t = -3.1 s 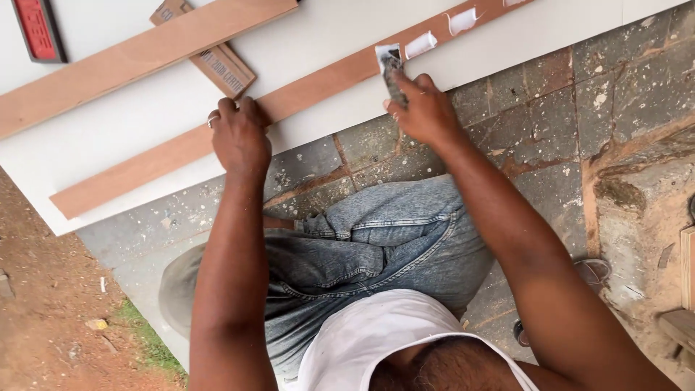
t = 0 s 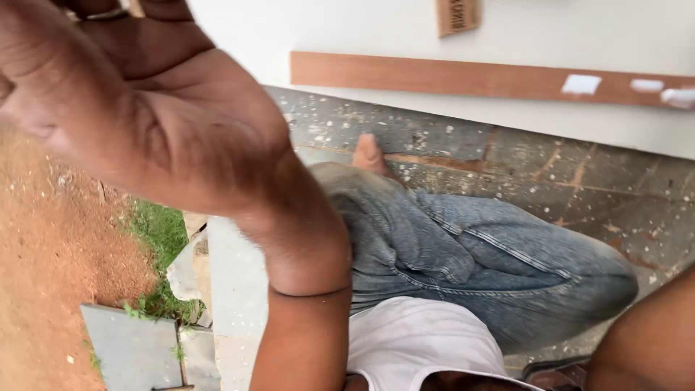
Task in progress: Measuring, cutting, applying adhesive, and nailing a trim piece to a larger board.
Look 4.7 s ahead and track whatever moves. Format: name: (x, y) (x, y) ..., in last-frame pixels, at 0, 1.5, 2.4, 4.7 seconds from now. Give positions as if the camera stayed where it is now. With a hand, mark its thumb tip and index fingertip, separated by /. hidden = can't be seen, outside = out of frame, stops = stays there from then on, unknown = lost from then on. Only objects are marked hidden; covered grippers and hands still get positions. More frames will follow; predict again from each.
flat glue spreader: hidden (308, 94) (470, 95) hidden
left hand: (57, 27)/outside (137, 164)/(136, 153) (57, 80)/(63, 52) outside

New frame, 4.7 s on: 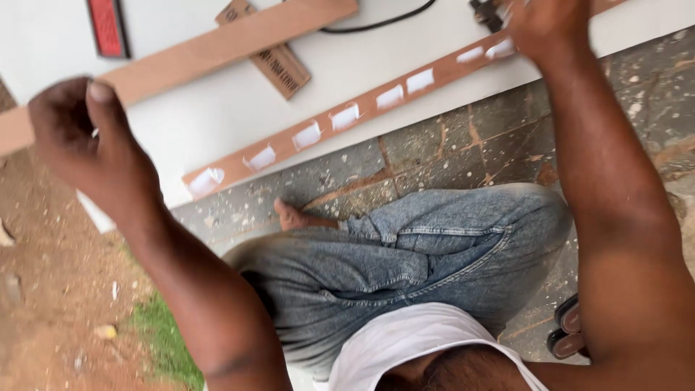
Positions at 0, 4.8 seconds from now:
long wooden trim strip: (445, 71) (536, 129)

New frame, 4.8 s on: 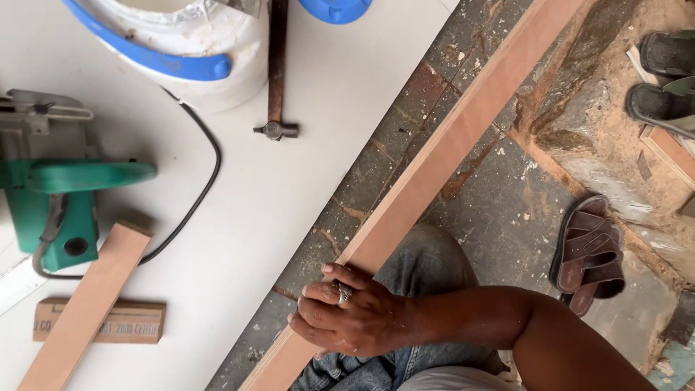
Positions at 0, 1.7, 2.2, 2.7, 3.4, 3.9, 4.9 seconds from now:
long wooden trim strip: (418, 185) (351, 195) (306, 236) (231, 307) (249, 259) (266, 249) (357, 125)
white glue bucket with blue handle: (179, 49) (179, 49) (179, 49) (179, 49) (179, 49) (179, 49) (223, 74)
right hand: (309, 356)/(292, 320) (296, 357)/(266, 315) (279, 347)/(249, 313) (286, 286)/(266, 259) (282, 265)/(258, 238) (282, 274)/(261, 244) (231, 97)/(267, 40)

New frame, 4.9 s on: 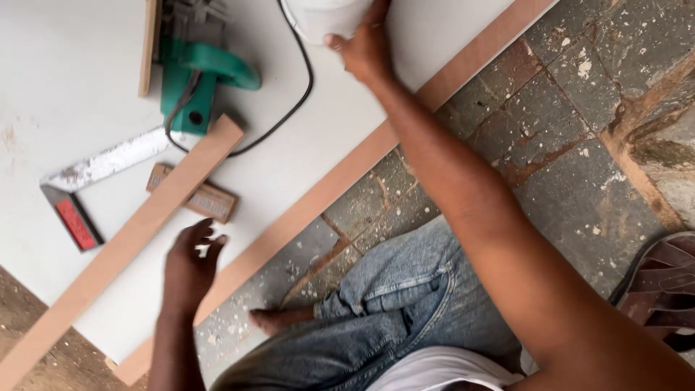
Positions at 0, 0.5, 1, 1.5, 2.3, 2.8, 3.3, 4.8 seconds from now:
white glue bucket with blue handle: (326, 17) outside outside hidden hidden hidden hidden hidden
wooden-handled hammer: (372, 24) (372, 24) (352, 24) (354, 47) (354, 47) hidden hidden (683, 164)
small plastic bag of nails: hidden hidden hidden (359, 7) (268, 151) (265, 172) (260, 171) (228, 201)
left hand: (223, 237)/(210, 221) (374, 66)/(342, 40) (342, 57)/(330, 47) (295, 99)/(280, 88) (253, 184)/(254, 181) (262, 192)/(254, 190) (227, 177)/(225, 175) (332, 101)/(327, 106)

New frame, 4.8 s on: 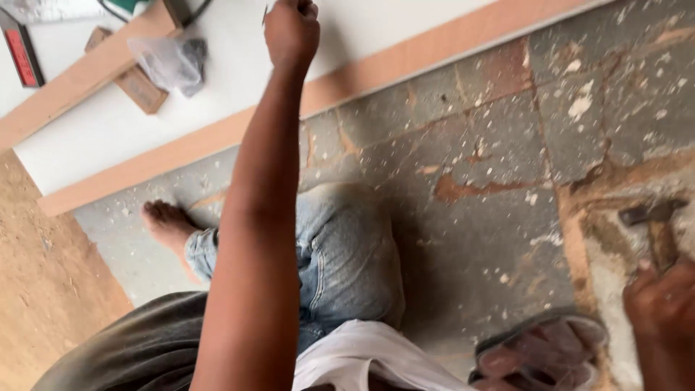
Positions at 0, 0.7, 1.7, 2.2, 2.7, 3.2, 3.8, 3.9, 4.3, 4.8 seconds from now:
long wooden trim strip: (375, 71) (375, 71) (403, 72) (425, 68) (426, 69) (416, 67) (491, 31) (485, 38) (467, 53) (464, 52)
wooden-handled hammer: (662, 244) (587, 283) (593, 288) outside outside (651, 117) (625, 106) stops
handful of loose nails: (267, 15) hidden (281, 4) stops
left hand: (313, 10)/(307, 14) outside outside outside outside outside outside outside outside outside
right hand: (657, 302)/(674, 308) (604, 270)/(623, 261) (595, 252)/(619, 253) outside outside (663, 107)/(642, 122) outside outside outside outside

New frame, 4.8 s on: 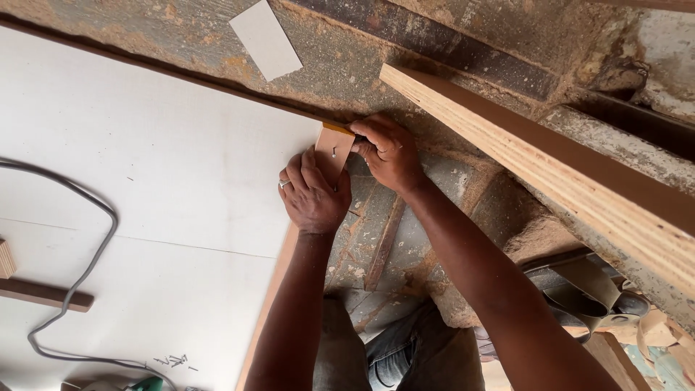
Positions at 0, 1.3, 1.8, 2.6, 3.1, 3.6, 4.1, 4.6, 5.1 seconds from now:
long wooden trim strip: (280, 266) (301, 245) (301, 242) (272, 307) (275, 309) (273, 321) (300, 239) (304, 238) (296, 263)
wooden-handled hammer: (388, 234) (388, 234) (388, 234) (478, 295) outside (408, 265) (388, 266) (422, 273) (425, 203)
left hand: (342, 168)/(307, 149) (349, 179)/(317, 160) (347, 167)/(311, 154) (337, 165)/(306, 142) (337, 175)/(308, 152) (348, 170)/(314, 150) (349, 174)/(315, 160) (351, 172)/(318, 159) (354, 165)/(321, 146)
right hand: (352, 144)/(351, 125) (357, 179)/(381, 138) (379, 254)/(415, 233) (416, 317)/(429, 308) (437, 349)/(452, 367) (402, 291)/(395, 283) (371, 280)/(364, 280) (400, 273)/(388, 275) (398, 237)/(406, 233)

